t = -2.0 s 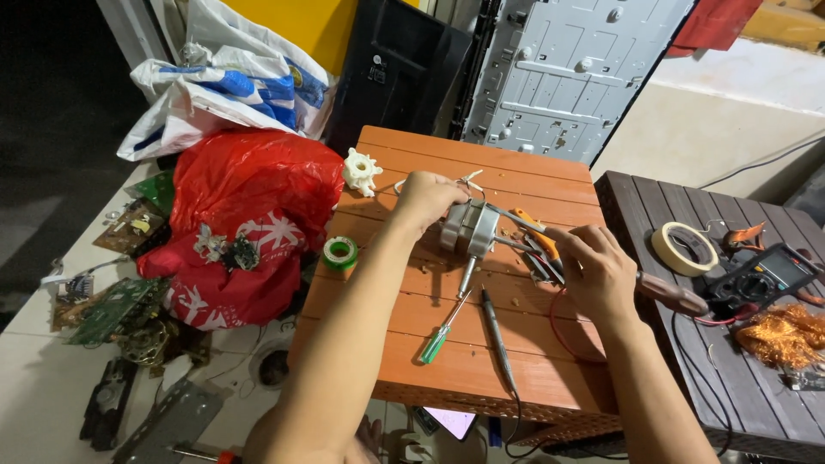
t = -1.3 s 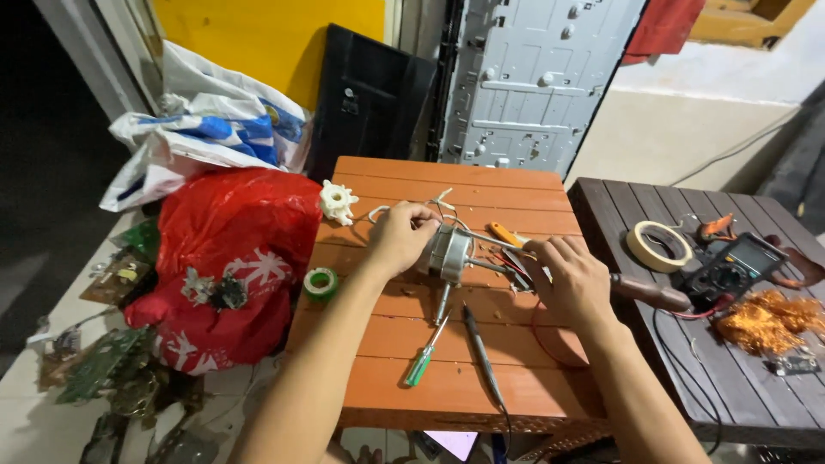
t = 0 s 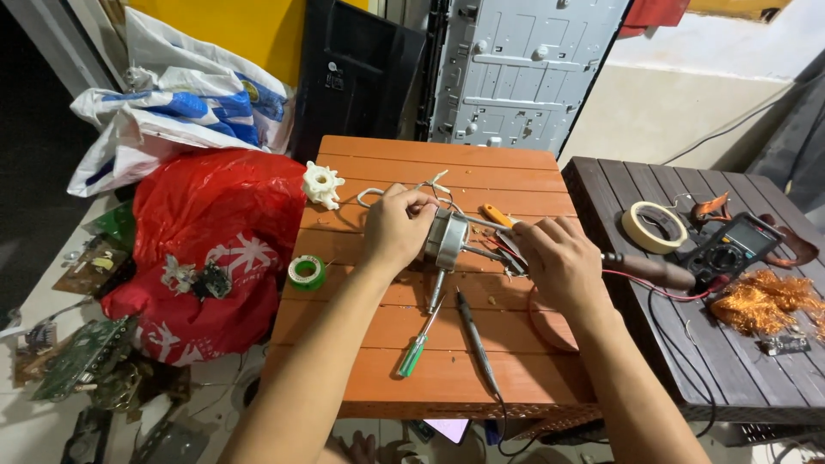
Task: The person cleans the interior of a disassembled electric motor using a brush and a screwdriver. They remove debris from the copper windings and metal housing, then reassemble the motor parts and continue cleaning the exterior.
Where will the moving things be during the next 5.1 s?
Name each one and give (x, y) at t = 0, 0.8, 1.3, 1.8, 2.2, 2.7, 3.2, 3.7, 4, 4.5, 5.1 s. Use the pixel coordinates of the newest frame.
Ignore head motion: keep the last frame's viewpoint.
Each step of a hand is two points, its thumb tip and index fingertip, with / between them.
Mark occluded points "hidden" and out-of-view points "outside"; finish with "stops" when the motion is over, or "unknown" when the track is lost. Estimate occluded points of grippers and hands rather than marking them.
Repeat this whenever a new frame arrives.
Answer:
silver electric motor: (445, 238) (445, 237) (446, 237) (450, 240) (452, 243) (451, 242) (457, 244) (458, 232) (456, 231) (455, 234) (424, 204)
long screwdriver with brown handle: (597, 258) (592, 267) (585, 270) (588, 265) (580, 274) (578, 272) (615, 266) (609, 270) (605, 272) (614, 267) (618, 251)
left hand: (433, 210)/(436, 205) (435, 211)/(438, 206) (436, 211)/(439, 206) (438, 212)/(443, 210) (441, 213)/(446, 210) (443, 212)/(448, 209) (449, 212)/(449, 213) (485, 245)/(452, 210) (480, 241)/(447, 208) (477, 240)/(448, 206) (409, 176)/(405, 189)
right hand: (519, 232)/(519, 231) (513, 234)/(515, 232) (508, 237)/(510, 233) (506, 237)/(507, 231) (506, 243)/(507, 233) (521, 246)/(521, 239) (546, 238)/(546, 237) (535, 242)/(537, 247) (529, 242)/(530, 244) (528, 240)/(531, 241) (549, 212)/(551, 195)

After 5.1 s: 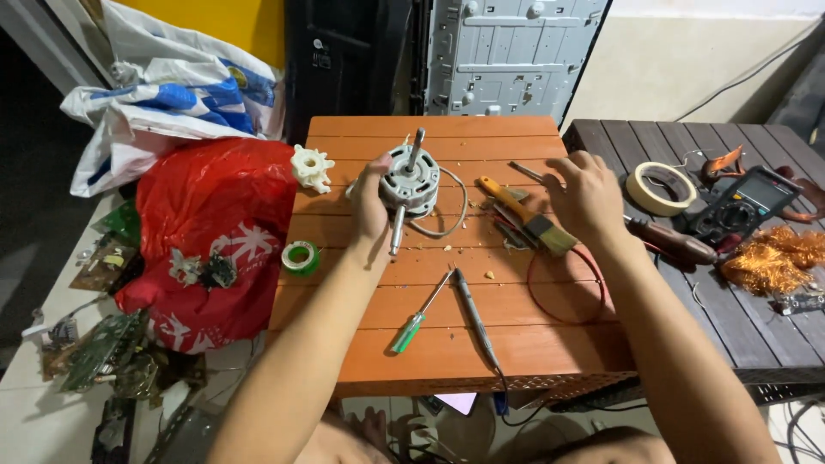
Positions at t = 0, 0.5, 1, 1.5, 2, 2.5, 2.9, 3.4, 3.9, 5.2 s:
silver electric motor: (410, 180) (410, 193) (418, 204) (396, 178) (378, 167) (380, 169) (394, 179) (399, 181) (412, 180) (407, 171)
paintbrush with orange handle: (526, 215) (526, 215) (526, 215) (526, 215) (526, 215) (526, 215) (526, 215) (515, 198) (541, 149) (498, 186)
left hand: (391, 152)/(390, 167) (429, 187)/(395, 169) (432, 208)/(413, 195) (407, 178)/(379, 152) (349, 155)/(368, 147) (343, 148)/(356, 153) (368, 153)/(374, 156) (384, 159)/(389, 159) (391, 165)/(397, 161) (380, 150)/(401, 163)
right hand: (546, 182)/(547, 164) (458, 198)/(470, 205) (462, 197)/(472, 212) (519, 165)/(511, 190) (493, 211)/(501, 212) (489, 214)/(493, 207) (512, 174)/(501, 166) (516, 201)/(529, 199) (533, 145)/(566, 126) (459, 184)/(459, 166)

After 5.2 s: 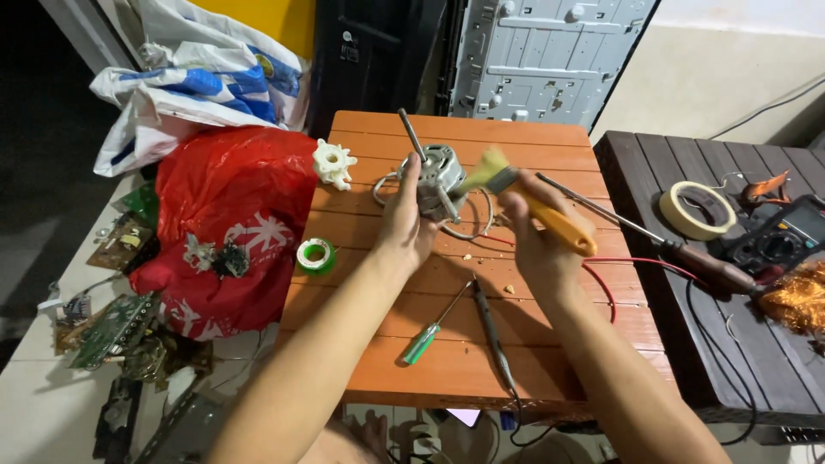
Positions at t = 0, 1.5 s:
paintbrush with orange handle: (531, 201) (523, 223)
left hand: (412, 158)/(431, 171) (440, 176)/(418, 174)
right hand: (495, 200)/(497, 182) (512, 211)/(508, 187)

